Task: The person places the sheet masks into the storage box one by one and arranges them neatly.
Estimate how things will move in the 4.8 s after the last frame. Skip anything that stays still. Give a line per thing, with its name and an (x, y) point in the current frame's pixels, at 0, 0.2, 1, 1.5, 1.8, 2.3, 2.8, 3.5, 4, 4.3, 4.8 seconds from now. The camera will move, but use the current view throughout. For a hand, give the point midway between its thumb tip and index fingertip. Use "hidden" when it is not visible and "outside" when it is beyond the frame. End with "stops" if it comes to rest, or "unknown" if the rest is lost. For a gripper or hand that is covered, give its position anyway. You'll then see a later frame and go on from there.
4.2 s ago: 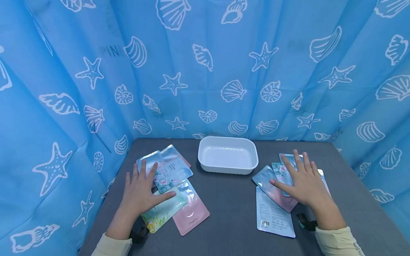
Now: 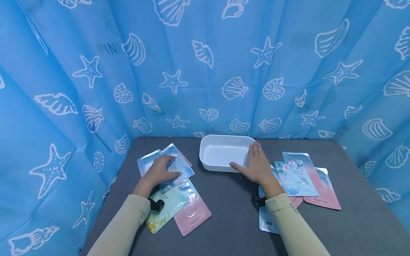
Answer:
light blue floral sheet mask packet: (176, 172) (176, 172) (176, 173) (174, 177) (173, 178) (174, 175) (177, 168) (185, 161) (188, 156) (191, 155) (193, 151)
left hand: (181, 165) (181, 165) (181, 167) (180, 166) (180, 165) (182, 162) (182, 155) (187, 149) (186, 146) stops

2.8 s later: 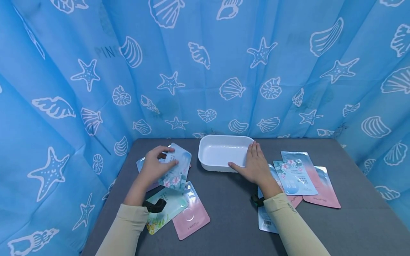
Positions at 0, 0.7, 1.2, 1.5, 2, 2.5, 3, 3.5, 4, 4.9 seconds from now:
light blue floral sheet mask packet: (175, 169) (183, 161) (185, 157) (189, 156) (190, 152) (198, 152) (203, 151) (219, 155) stops
left hand: (180, 156) (185, 150) (184, 147) (186, 146) (187, 146) (194, 150) (196, 150) (197, 149) (198, 151) (180, 172)

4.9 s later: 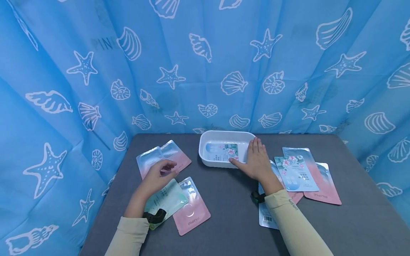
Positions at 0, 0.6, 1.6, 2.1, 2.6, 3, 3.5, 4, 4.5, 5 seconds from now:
green sheet mask packet with yellow flowers: (164, 203) (164, 203) (165, 206) (163, 207) (162, 207) (163, 205) (163, 197) (164, 191) (166, 185) (170, 176)
left hand: (181, 168) (175, 182) (176, 189) (175, 190) (174, 189) (175, 186) (173, 177) (173, 171) (175, 165) (179, 157)

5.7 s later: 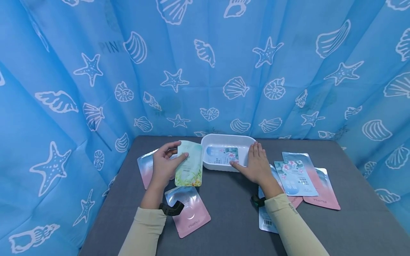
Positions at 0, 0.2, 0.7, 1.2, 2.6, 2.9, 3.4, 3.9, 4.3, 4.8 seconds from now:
green sheet mask packet with yellow flowers: (189, 164) (191, 161) (189, 157) (189, 156) (193, 150) (196, 151) (200, 152) (211, 151) stops
left hand: (188, 149) (188, 146) (184, 144) (184, 142) (187, 138) (188, 139) (192, 143) (199, 147) (199, 148) (202, 150)

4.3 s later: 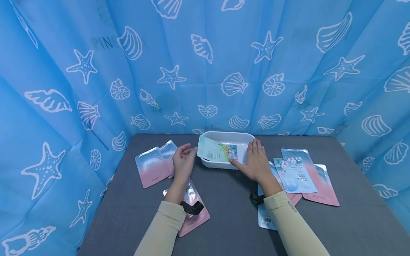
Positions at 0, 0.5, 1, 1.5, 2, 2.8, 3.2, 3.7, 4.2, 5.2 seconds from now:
left hand: (197, 146) (200, 148) (203, 148) (207, 149) (209, 151) (196, 157) (186, 163) (182, 172) (179, 180) (171, 191)

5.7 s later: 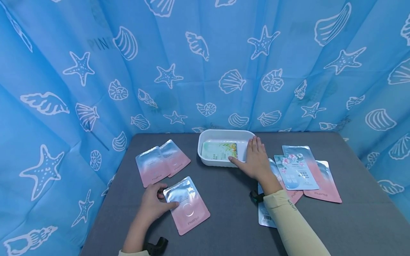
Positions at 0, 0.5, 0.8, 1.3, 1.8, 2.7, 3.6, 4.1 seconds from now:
pink and silver-blue sheet mask packet: (187, 206) (187, 204) (187, 204) (187, 204) (187, 203) (188, 197) (188, 178) (189, 167)
left hand: (176, 194) (177, 194) (178, 194) (179, 195) (179, 194) (181, 184) (182, 165) (182, 156)

